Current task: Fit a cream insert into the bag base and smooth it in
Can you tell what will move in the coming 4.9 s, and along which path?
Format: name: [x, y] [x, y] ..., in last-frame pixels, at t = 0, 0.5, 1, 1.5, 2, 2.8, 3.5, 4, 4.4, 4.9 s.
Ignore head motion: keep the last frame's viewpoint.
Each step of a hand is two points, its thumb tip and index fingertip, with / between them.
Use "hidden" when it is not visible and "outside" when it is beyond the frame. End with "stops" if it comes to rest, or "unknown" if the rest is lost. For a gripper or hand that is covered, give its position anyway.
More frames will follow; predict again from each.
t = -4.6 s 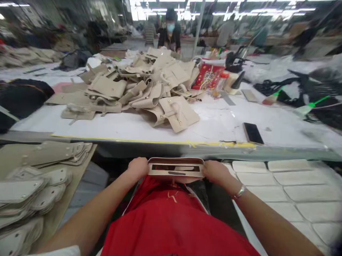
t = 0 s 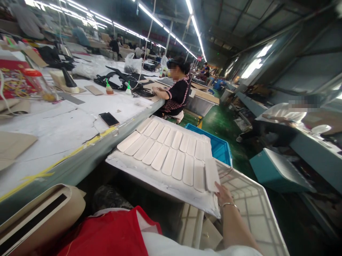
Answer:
cream insert with pink divider: [212, 175] [194, 162] outside outside outside outside outside outside outside outside
right hand: [218, 180]/[219, 181] [201, 157]/[198, 156] [73, 135]/[59, 141] outside [20, 213]/outside [23, 218]/outside [22, 225]/outside [32, 219]/outside [26, 215]/outside [25, 188]/[31, 180]

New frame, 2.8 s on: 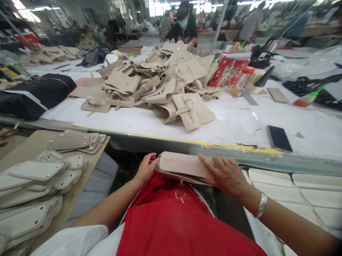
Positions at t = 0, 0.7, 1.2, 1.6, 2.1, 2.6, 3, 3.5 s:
beige leather bag body: [181, 178] [180, 176] [180, 177] [180, 176] [188, 161] [188, 162] [193, 180] [190, 164]
cream insert with pink divider: [184, 165] [182, 163] [182, 166] [182, 166] [189, 171] [190, 169] [197, 168] [191, 167]
left hand: [157, 159]/[157, 155] [160, 156]/[161, 152] [160, 155]/[160, 151] [162, 153]/[162, 149] [160, 159]/[162, 150] [161, 159]/[166, 150] [181, 177]/[185, 164] [190, 188]/[197, 172]
right hand: [203, 176]/[200, 156] [199, 178]/[197, 156] [202, 178]/[196, 158] [203, 174]/[197, 157] [218, 162]/[214, 155] [220, 182]/[211, 176] [219, 181]/[210, 173] [217, 172]/[211, 165]

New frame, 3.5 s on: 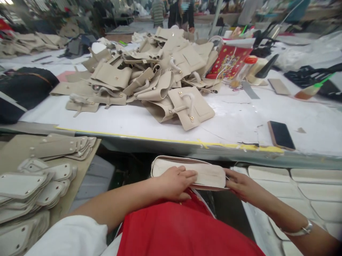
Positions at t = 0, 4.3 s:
left hand: [190, 199]/[196, 179] [156, 167]/[151, 174]
right hand: [219, 180]/[211, 170] [206, 181]/[204, 188]

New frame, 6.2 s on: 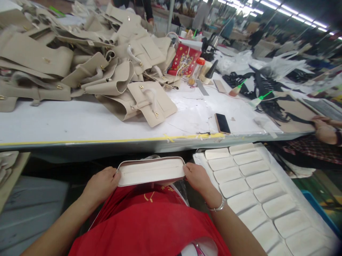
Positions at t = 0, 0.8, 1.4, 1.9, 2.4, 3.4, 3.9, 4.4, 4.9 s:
left hand: [119, 172]/[116, 181] [120, 171]/[116, 180] [121, 170]/[116, 180] [108, 170]/[112, 180] [116, 172]/[111, 178] [121, 170]/[114, 176] [124, 170]/[118, 177] [130, 164]/[119, 169] [132, 159]/[131, 153]
right hand: [185, 165]/[187, 175] [185, 162]/[185, 173] [181, 167]/[186, 171] [180, 166]/[187, 171] [178, 167]/[187, 171] [178, 168]/[187, 171] [179, 167]/[187, 174] [181, 168]/[187, 175] [183, 165]/[189, 168]

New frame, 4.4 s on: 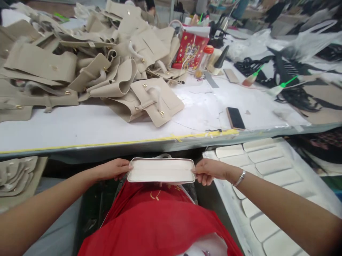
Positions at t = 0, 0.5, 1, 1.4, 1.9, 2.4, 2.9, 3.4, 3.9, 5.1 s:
beige leather bag body: [161, 165] [161, 165] [164, 179] [165, 180] [164, 182] [162, 180] [160, 180] [159, 181] [160, 176] [160, 175]
left hand: [137, 168]/[127, 173] [139, 163]/[138, 156] [165, 163]/[172, 162] [166, 163]/[174, 164] [165, 168]/[172, 168] [147, 166]/[156, 166] [133, 164]/[139, 164] [141, 166]/[147, 160] [160, 186]/[163, 184] [162, 179]/[160, 181]
right hand: [191, 171]/[197, 178] [192, 168]/[199, 171] [185, 162]/[182, 160] [187, 165]/[182, 164] [182, 162]/[184, 164] [164, 164]/[169, 160] [138, 163]/[143, 158] [173, 164]/[176, 164] [184, 189]/[181, 189] [182, 183]/[186, 191]

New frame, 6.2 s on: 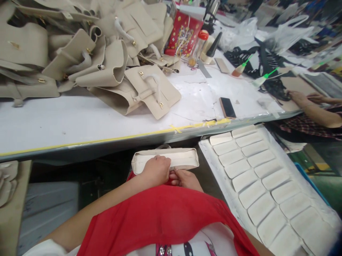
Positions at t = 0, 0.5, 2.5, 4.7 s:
beige leather bag body: [166, 161] [166, 161] [179, 164] hidden
cream insert with pink divider: [167, 158] [167, 158] [182, 161] hidden
left hand: [168, 167]/[167, 167] [158, 167]/[155, 168] [169, 171]/[175, 148] unknown
right hand: [174, 167]/[170, 174] [170, 166]/[166, 172] [202, 177]/[201, 160] unknown

